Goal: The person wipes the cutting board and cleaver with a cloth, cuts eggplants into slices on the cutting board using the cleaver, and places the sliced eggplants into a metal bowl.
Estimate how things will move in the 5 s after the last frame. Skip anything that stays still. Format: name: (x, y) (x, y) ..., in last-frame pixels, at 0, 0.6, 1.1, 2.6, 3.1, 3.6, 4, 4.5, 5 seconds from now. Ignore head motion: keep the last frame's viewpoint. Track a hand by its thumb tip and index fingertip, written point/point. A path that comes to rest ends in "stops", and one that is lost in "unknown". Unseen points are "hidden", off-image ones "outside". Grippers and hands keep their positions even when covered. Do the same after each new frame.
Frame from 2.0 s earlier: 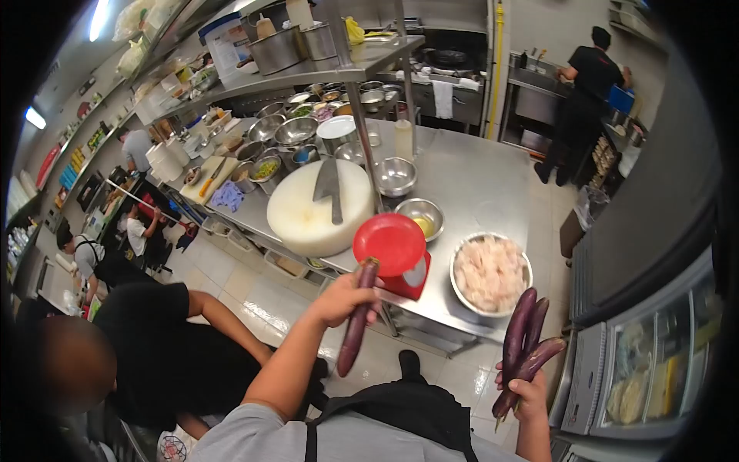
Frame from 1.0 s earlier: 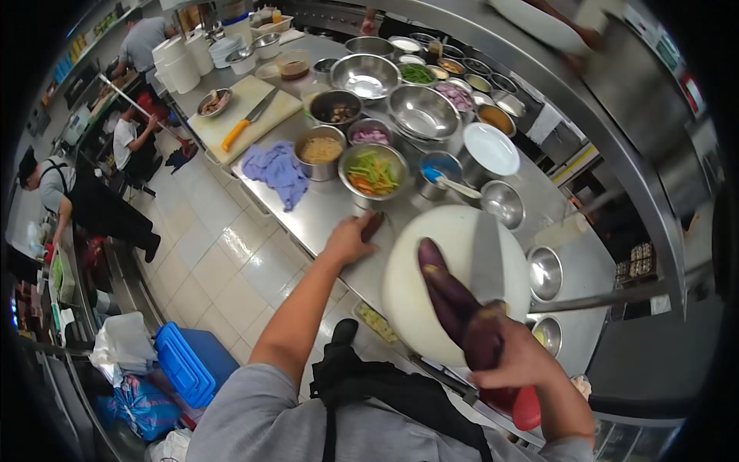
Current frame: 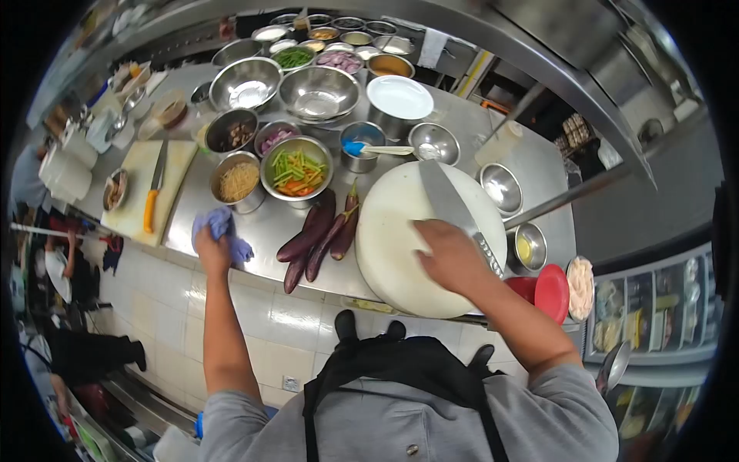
steel cleaver: (453, 208) (440, 220) (476, 266) (483, 229) (460, 237) (486, 244) (523, 243) (522, 267) (501, 276)
blue-purple cloth: (223, 234) (427, 244) (395, 187) (477, 267) (442, 265) (246, 218) (241, 225) (243, 235) (243, 235)
curved purple eggplant: (307, 234) (307, 234) (307, 234) (307, 234) (307, 234) (307, 234) (307, 234) (403, 253) (432, 272)
green eggplant stem: hidden hidden hidden hidden hidden hidden hidden (418, 198) (458, 253)
left hand: (221, 232)/(210, 222) (413, 227)/(432, 218) (388, 169)/(399, 162) (483, 239)/(498, 236) (434, 225)/(473, 218) (230, 200)/(240, 189) (274, 231)/(250, 222) (376, 285)/(380, 255) (462, 287)/(465, 269)
right hand: (418, 256)/(415, 223) (484, 282)/(485, 252) (512, 337)/(515, 309) (516, 312)/(525, 286) (517, 312)/(494, 282) (512, 308)/(508, 283) (525, 312)/(528, 291) (536, 306)/(534, 312) (532, 313)/(537, 314)

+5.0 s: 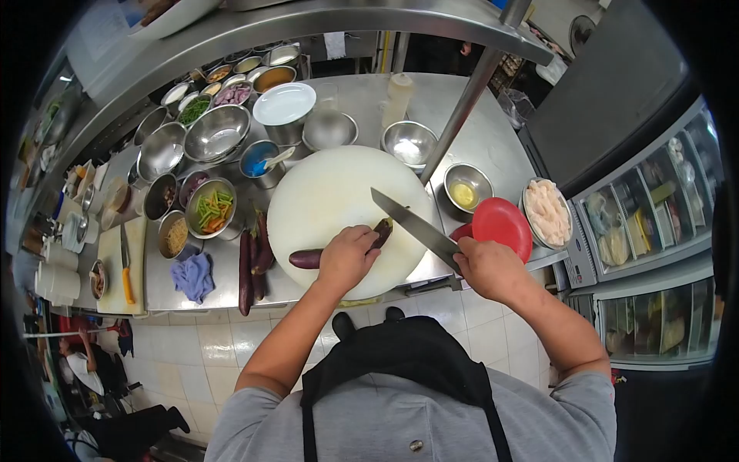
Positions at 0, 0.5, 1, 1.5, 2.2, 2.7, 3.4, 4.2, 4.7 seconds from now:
steel cleaver: (420, 230) (401, 230) (404, 225) (373, 220) (354, 222) (336, 217) (354, 247) (356, 269) (366, 272)
green eggplant stem: (389, 221) (398, 213) (387, 205) stops
left hand: (377, 255)/(375, 236) (374, 256)/(377, 239) (343, 232)/(324, 212) (340, 235)/(341, 223) (331, 240)/(333, 223) (330, 245)/(331, 228) (333, 255)/(331, 228) (330, 258)/(327, 232) (328, 258)/(323, 231)
right hand: (458, 259)/(469, 259) (436, 250)/(442, 251) (435, 245)/(444, 255) (403, 239)/(413, 242) (382, 244)/(395, 243) (360, 248)/(368, 245) (384, 283)/(390, 281) (379, 314)/(391, 315) (397, 319)/(405, 320)

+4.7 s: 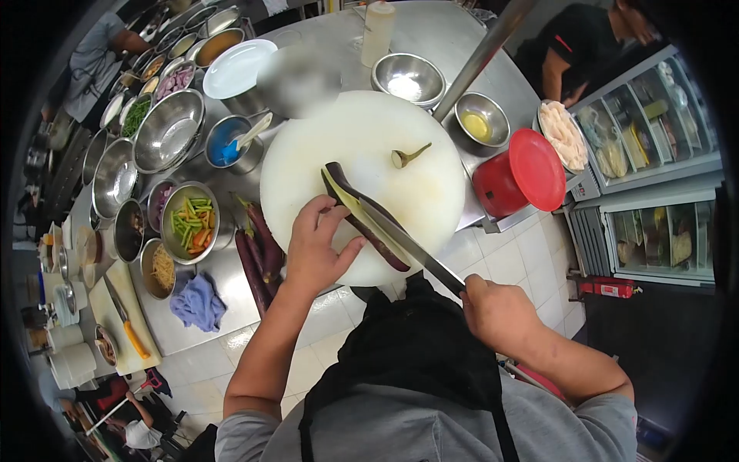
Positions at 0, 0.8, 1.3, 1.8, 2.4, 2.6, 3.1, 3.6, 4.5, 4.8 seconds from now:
steel cleaver: (413, 248) (361, 189) (443, 154) (483, 163) (479, 166) (476, 167) (459, 183) (465, 184) (454, 187) (449, 178)
curved purple eggplant: (364, 217) (369, 205) (368, 205) (364, 198) (357, 216) (354, 219) (355, 221) (360, 216) (363, 257) (358, 249)
left hand: (358, 241)/(343, 211) (351, 236)/(341, 212) (350, 198)/(312, 181) (379, 211)/(333, 170) (356, 235)/(354, 181) (347, 253)/(334, 196) (340, 216)/(337, 185) (372, 217)/(363, 195) (346, 274)/(300, 265) (378, 265)/(383, 242)
right hand: (466, 298)/(474, 296) (409, 233)/(409, 225) (484, 195)/(492, 201) (518, 202)/(524, 206) (517, 202)/(521, 204) (517, 202)/(522, 204) (503, 215)/(511, 214) (508, 216)/(516, 215) (498, 211)/(508, 209) (498, 206)/(509, 204)

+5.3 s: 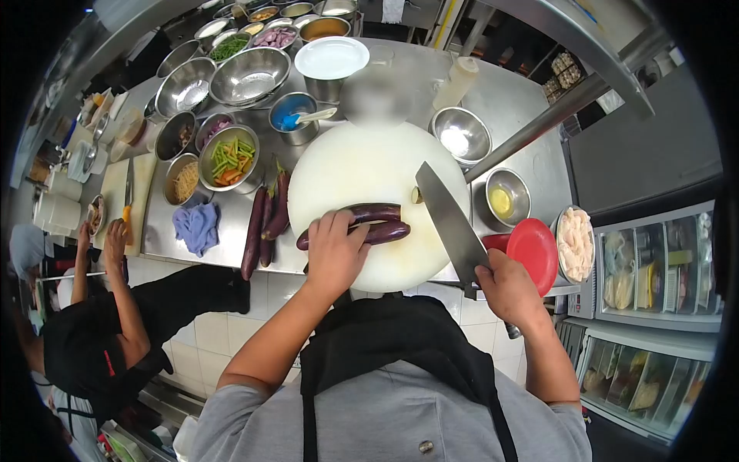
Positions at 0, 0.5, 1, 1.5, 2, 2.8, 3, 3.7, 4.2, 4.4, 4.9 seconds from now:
steel cleaver: (453, 228) (423, 228) (403, 225) (382, 220) (365, 218) (401, 218) (395, 230) (375, 227) (362, 233) (353, 227) (364, 222)
curved purple eggplant: (358, 226) (360, 227) (357, 228) (364, 228) (364, 225) (388, 222) (389, 219) (383, 220) (385, 221) (384, 220) (381, 214)
left hand: (366, 247)/(365, 225) (380, 240)/(381, 221) (369, 241)/(378, 224) (359, 242)/(368, 226) (349, 250)/(356, 231) (376, 248)/(380, 228) (370, 250)/(374, 230) (358, 256)/(356, 234) (352, 260)/(351, 239) (348, 263)/(346, 244) (345, 256)/(346, 246)
right hand: (481, 267)/(491, 271) (473, 267)/(474, 264) (455, 260)/(458, 258) (435, 261)/(437, 256) (418, 253)/(418, 247) (446, 253)/(453, 251) (446, 266)/(447, 263) (433, 265)/(432, 260) (416, 272)/(416, 268) (408, 262)/(408, 258) (428, 265)/(428, 258)

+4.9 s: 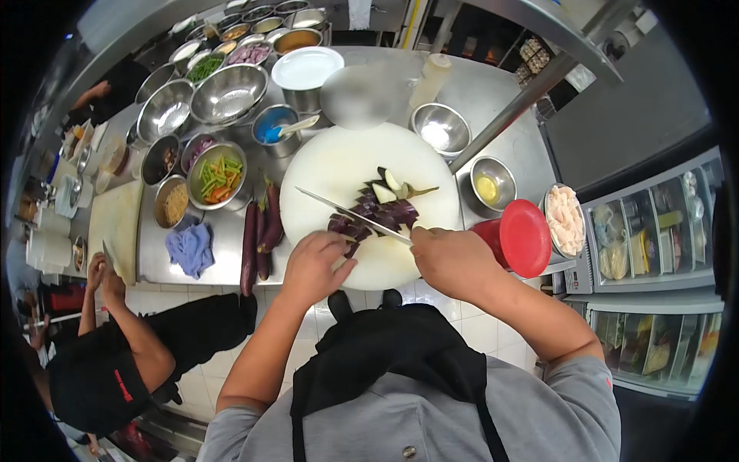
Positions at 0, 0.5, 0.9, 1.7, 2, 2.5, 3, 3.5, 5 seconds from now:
steel cleaver: (360, 219) (411, 233) (418, 234) (403, 252) (421, 262) (426, 227) (385, 242) (404, 232) (447, 242)
curved purple eggplant: (373, 214) (379, 212) (379, 212) (379, 212) (379, 212) (379, 212) (379, 212) (379, 212) (382, 188)
metal bowl: (440, 129) (446, 128) (447, 122) (364, 143) stops
green eggplant stem: (418, 192) (418, 192) (418, 192) (418, 192) (442, 185) (264, 314) outside hidden hidden
left hand: (345, 257)/(344, 247) (442, 151)/(443, 141) (451, 132)/(449, 128) (402, 186)/(403, 177) (427, 187)/(426, 187) (252, 324)/(255, 325) outside (348, 308)/(326, 281) (430, 194)/(413, 170)
right hand: (427, 253)/(426, 247) (455, 276)/(456, 268) (461, 278)/(462, 269) (458, 285)/(454, 276) (471, 296)/(468, 291) (473, 264)/(475, 255) (447, 263)/(446, 247) (471, 258)/(453, 243) (468, 262)/(476, 273)

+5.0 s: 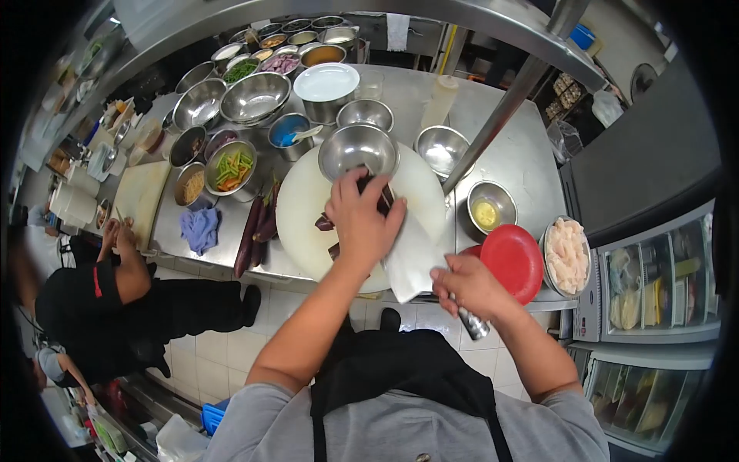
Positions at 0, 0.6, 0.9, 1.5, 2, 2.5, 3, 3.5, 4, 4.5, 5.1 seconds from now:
steel cleaver: (411, 252) (440, 242) (425, 237) (421, 249) (420, 239) (417, 268) (390, 254) (441, 225) (428, 221) (391, 247) (423, 209)
slender purple eggplant: (270, 219) (270, 219) (270, 219) (270, 219) (270, 219) (270, 219) (270, 219) (271, 207) (283, 237) (333, 243) (307, 248)
curved purple eggplant: (367, 196) (360, 159) stops
left hand: (400, 203)/(386, 179) (403, 221)/(386, 192) (413, 202)/(391, 186) (408, 234)/(389, 208) (414, 188)/(405, 168) (363, 257)/(350, 235) (362, 208)/(363, 194) (257, 216)/(253, 206) (266, 262)/(263, 234) (340, 257)/(345, 237) (368, 233)/(365, 216)
right hand: (431, 275)/(438, 288) (455, 279)/(460, 290) (436, 268)/(444, 279) (439, 281)/(444, 293) (434, 261)/(441, 278) (445, 300)/(452, 308) (409, 282)/(417, 290) (463, 274)/(461, 277) (456, 275)/(462, 285) (441, 281)/(446, 280) (461, 261)/(469, 265)

